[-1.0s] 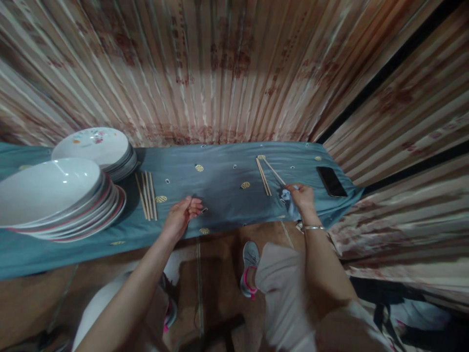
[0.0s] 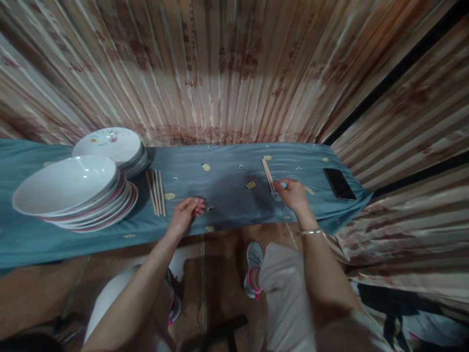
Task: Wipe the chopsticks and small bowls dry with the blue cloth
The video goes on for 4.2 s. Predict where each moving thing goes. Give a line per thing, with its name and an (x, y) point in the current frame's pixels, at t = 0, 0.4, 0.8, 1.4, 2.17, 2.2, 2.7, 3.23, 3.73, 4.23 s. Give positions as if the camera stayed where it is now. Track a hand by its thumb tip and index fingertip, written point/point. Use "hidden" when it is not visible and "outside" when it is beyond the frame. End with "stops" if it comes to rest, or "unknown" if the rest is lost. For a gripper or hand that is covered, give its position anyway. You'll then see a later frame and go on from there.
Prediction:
blue cloth: (278, 194) (245, 196) (237, 196) (236, 196) (224, 187) (223, 187) (232, 181) (212, 190) (206, 190) (227, 177)
pair of wooden chopsticks: (160, 193) (160, 193) (160, 193) (160, 191) (186, 190) (186, 189) (187, 181) (201, 168) (202, 170) (215, 185)
left hand: (203, 198)/(202, 202) (170, 204)/(171, 201) (164, 207)/(161, 202) (170, 208)/(166, 206) (173, 208)/(174, 206) (173, 208)/(175, 206) (177, 203)/(179, 203) (205, 197)/(204, 200) (204, 198)/(203, 204) (212, 205)/(210, 208)
right hand: (275, 184)/(273, 185) (242, 183)/(240, 187) (234, 185)/(232, 187) (232, 184)/(231, 187) (229, 181)/(227, 174) (229, 182)/(227, 175) (233, 177)/(229, 174) (214, 175)/(207, 185) (197, 193)/(202, 197) (222, 172)/(225, 178)

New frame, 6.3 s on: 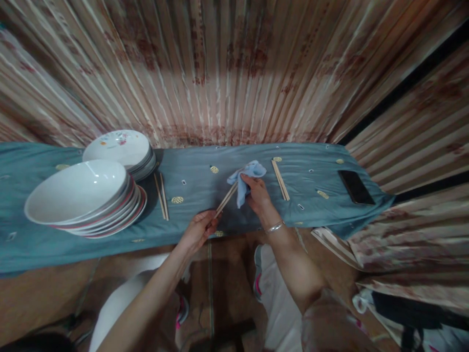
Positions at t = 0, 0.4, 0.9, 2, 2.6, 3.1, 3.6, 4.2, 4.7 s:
blue cloth: (245, 178) (249, 175) (228, 188) (246, 177) (224, 193) (221, 197) (241, 182) (249, 176) (245, 178)
pair of wooden chopsticks: (230, 194) (231, 193) (225, 186) (230, 195) (224, 184) (221, 182) (229, 192) stops
right hand: (239, 174)/(241, 178) (243, 171)/(245, 178) (221, 184)/(225, 190) (240, 174)/(242, 178) (215, 192)/(218, 195) (212, 195)/(214, 199) (233, 177)/(236, 182) (243, 173)/(245, 177) (237, 175)/(241, 181)

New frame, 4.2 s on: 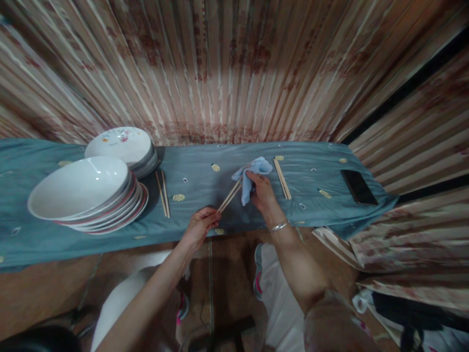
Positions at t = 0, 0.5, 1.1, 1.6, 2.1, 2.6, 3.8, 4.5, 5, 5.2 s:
blue cloth: (251, 174) (247, 176) (226, 192) (222, 195) (230, 190) (226, 195) (229, 212) (243, 198) (228, 189) (221, 185)
pair of wooden chopsticks: (233, 193) (232, 191) (226, 179) (222, 179) (230, 176) (224, 174) (216, 212) (218, 206) (203, 177) (214, 181)
left hand: (224, 215)/(217, 215) (224, 214)/(217, 213) (221, 205)/(216, 207) (219, 205)/(216, 205) (223, 209)/(220, 210) (222, 210)/(219, 214) (197, 206)/(200, 204) (193, 209)/(196, 212) (203, 206)/(201, 211) (210, 210)/(209, 217)
right hand: (245, 171)/(246, 175) (239, 173)/(242, 179) (216, 191)/(220, 196) (213, 195)/(217, 198) (220, 190)/(223, 194) (216, 196)/(220, 200) (231, 222)/(234, 225) (242, 205)/(244, 206) unknown

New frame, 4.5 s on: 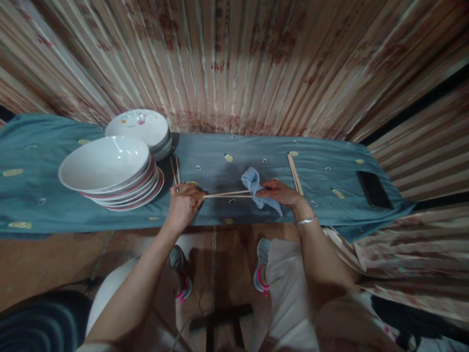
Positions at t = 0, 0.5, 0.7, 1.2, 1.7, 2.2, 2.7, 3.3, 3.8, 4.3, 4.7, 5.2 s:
blue cloth: (256, 189) (242, 178) (237, 174) (238, 178) (245, 175) (254, 171) (261, 169) (261, 170) (261, 169) (260, 186) (259, 200) (282, 199)
pair of wooden chopsticks: (230, 195) (219, 164) (230, 168) (237, 175) (236, 185) (240, 185) (238, 186) (236, 185) (235, 192) (232, 189) (238, 191) (243, 195)
left hand: (206, 196)/(207, 199) (217, 193)/(214, 198) (224, 197)/(222, 204) (229, 202)/(228, 210) (228, 201)/(229, 205) (229, 202)/(230, 209) (225, 201)/(223, 208) (217, 199)/(214, 202) (216, 202)/(215, 204) (215, 200)/(212, 203) (221, 199)/(217, 203) (224, 197)/(219, 198)

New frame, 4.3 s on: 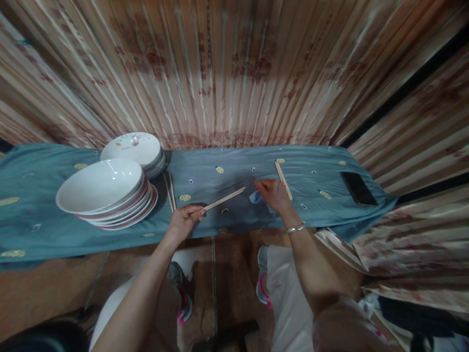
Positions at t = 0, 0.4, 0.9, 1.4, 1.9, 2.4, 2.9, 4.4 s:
blue cloth: (251, 194) (252, 207) (273, 205) (293, 203) (298, 206) (298, 207) (300, 209) (230, 204)
pair of wooden chopsticks: (223, 199) (228, 200) (232, 204) (285, 164) (294, 175) (290, 176) (289, 180) (290, 180)
pair of wooden chopsticks: (170, 194) (170, 194) (170, 194) (170, 194) (170, 194) (170, 194) (170, 194) (186, 193)
left hand: (207, 211)/(205, 215) (213, 210)/(210, 214) (216, 207)/(212, 209) (227, 206)/(223, 200) (224, 204)/(220, 201) (218, 203)/(216, 201) (207, 203)/(204, 201) (177, 213)/(178, 214)

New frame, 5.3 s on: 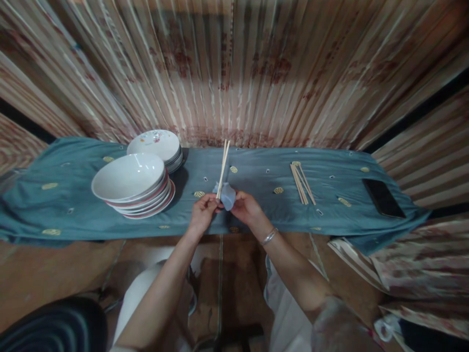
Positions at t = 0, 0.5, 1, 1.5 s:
blue cloth: (226, 196) (219, 191) (221, 188) (248, 172)
pair of wooden chopsticks: (223, 170) (230, 170) (234, 168) (250, 184)
left hand: (224, 200)/(220, 200) (229, 203)/(227, 202) (229, 198)/(226, 200) (238, 208)/(236, 212)
right hand: (232, 196)/(229, 189) (222, 193)/(223, 195) (224, 191)/(224, 193) (252, 172)/(253, 174)

